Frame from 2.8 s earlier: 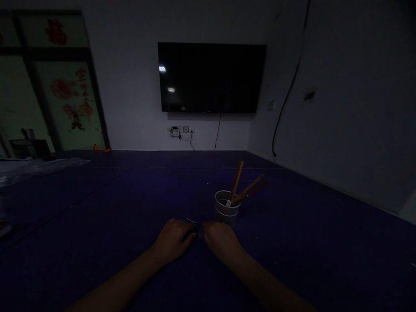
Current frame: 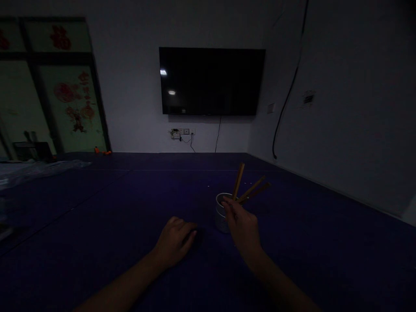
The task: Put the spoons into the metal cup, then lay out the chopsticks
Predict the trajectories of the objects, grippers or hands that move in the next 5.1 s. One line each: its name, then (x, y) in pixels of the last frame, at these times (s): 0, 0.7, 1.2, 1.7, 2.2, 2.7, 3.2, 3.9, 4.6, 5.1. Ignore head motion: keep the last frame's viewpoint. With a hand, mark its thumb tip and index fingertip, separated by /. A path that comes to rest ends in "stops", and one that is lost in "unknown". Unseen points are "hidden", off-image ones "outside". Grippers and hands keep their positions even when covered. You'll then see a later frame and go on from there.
metal cup: (224, 213) (224, 213) (229, 210) (229, 210) (273, 202) (279, 205) stops
bunch of wooden chopsticks: (242, 192) (242, 192) (242, 194) (240, 194) (288, 187) (295, 192) (298, 193) stops
left hand: (194, 233)/(199, 230) (194, 233)/(198, 231) (191, 230)/(195, 228) (193, 233)/(197, 231) (193, 233)/(197, 230) (193, 233)/(197, 232) (194, 233)/(198, 233) (196, 241)/(202, 236) (195, 243)/(201, 239) (195, 242)/(199, 243)
right hand: (225, 205)/(220, 200) (247, 209)/(256, 194) (216, 215)/(256, 198) (221, 210)/(252, 195) (260, 196)/(301, 189) (267, 198)/(307, 192) (267, 195)/(323, 199) (200, 247)/(192, 246) stops

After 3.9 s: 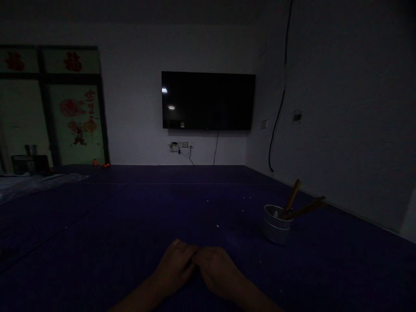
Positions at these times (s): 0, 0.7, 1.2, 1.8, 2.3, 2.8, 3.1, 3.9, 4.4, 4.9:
metal spoon: hidden hidden hidden hidden hidden hidden hidden (222, 227) (214, 235) (176, 208)
metal cup: (277, 224) (277, 224) (277, 224) (277, 224) (277, 224) (276, 222) (278, 221) (208, 232) (197, 242) (164, 219)
bunch of wooden chopsticks: (295, 207) (295, 207) (295, 207) (295, 207) (295, 207) (293, 207) (293, 207) (214, 213) (202, 221) (169, 199)
left hand: (195, 263)/(202, 256) (195, 264)/(201, 260) (195, 264)/(199, 265) (197, 259)/(201, 251) (196, 258)/(200, 250) (195, 257)/(199, 251) (195, 256)/(199, 251) (197, 253)/(185, 218) (199, 261)/(187, 223) (171, 226)/(152, 206)
right hand: (200, 269)/(191, 268) (202, 269)/(193, 270) (203, 270)/(192, 269) (234, 227)/(228, 212) (252, 210)/(301, 211) (261, 215)/(305, 216) (264, 215)/(305, 219) (202, 241)/(213, 220) (192, 258)/(206, 221) (203, 246)/(200, 227)

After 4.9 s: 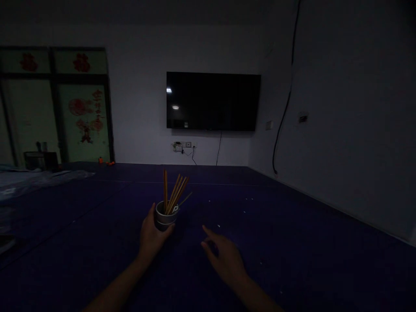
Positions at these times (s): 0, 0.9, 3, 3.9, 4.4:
metal spoon: (178, 206) (171, 204) (170, 203) hidden hidden
left hand: (173, 223)/(155, 204) (168, 221)/(153, 204) (167, 219)/(151, 203) (167, 184)/(144, 180) (176, 194)/(154, 176)
right hand: (204, 244)/(202, 226) (199, 249)/(196, 255) (206, 237)/(206, 250) (207, 223)/(207, 233) (206, 223)/(206, 237)

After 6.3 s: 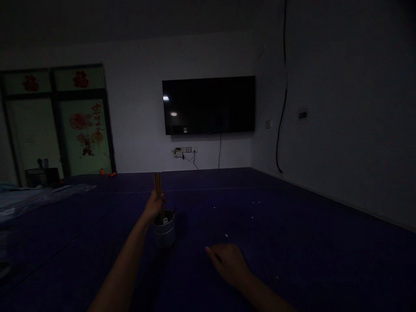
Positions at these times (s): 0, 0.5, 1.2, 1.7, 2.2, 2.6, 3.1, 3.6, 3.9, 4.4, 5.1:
bunch of wooden chopsticks: (159, 197) (121, 167) (183, 261) (183, 269) (181, 270) (180, 269) (176, 265) (178, 267) stops
left hand: (165, 194)/(162, 195) (146, 166)/(142, 167) (192, 232)/(189, 236) (191, 246)/(189, 230) (186, 249)/(188, 230) (184, 250)/(185, 229) (180, 248)/(182, 228) (181, 250)/(186, 228) (182, 251)/(186, 228) (184, 251)/(190, 232) (182, 250)/(190, 234)
right hand: (207, 247)/(212, 263) (207, 249)/(210, 261) (194, 278)/(187, 261) outside/(176, 281) outside/(171, 279) outside/(175, 276) outside/(175, 277) outside/(174, 282) outside/(173, 285) outside/(173, 290) outside/(175, 298)

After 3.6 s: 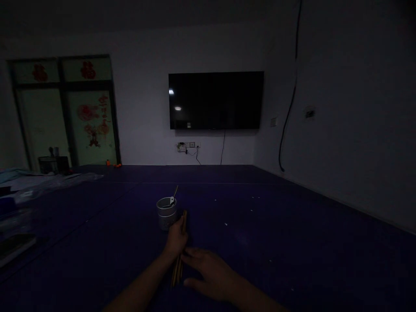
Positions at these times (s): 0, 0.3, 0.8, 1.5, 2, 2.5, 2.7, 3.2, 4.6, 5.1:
left hand: (183, 235)/(188, 216) (184, 235)/(189, 216) (186, 235)/(192, 219) (184, 234)/(192, 222) (185, 232)/(191, 225) (186, 232)/(188, 220) (186, 232)/(189, 219) (185, 230)/(190, 217) (189, 236)/(191, 222) (194, 239)/(190, 222)
right hand: (184, 290)/(178, 259) (185, 288)/(177, 261) (185, 290)/(176, 265) (184, 290)/(178, 271) (184, 289)/(179, 271) (184, 288)/(178, 271) (184, 289)/(178, 271) (185, 289)/(178, 268) (185, 287)/(180, 272) (186, 287)/(178, 270)

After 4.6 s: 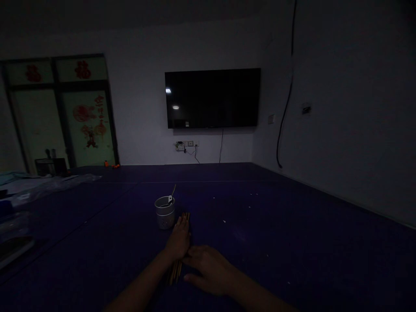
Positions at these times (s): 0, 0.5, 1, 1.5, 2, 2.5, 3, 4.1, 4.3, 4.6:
left hand: (189, 234)/(190, 221) (193, 237)/(189, 220) (194, 233)/(188, 218) (196, 230)/(189, 220) (196, 231)/(192, 221) (191, 226)/(193, 219) (186, 233)/(192, 228) (182, 233)/(189, 232) (183, 234)/(189, 231) (184, 234)/(191, 226)

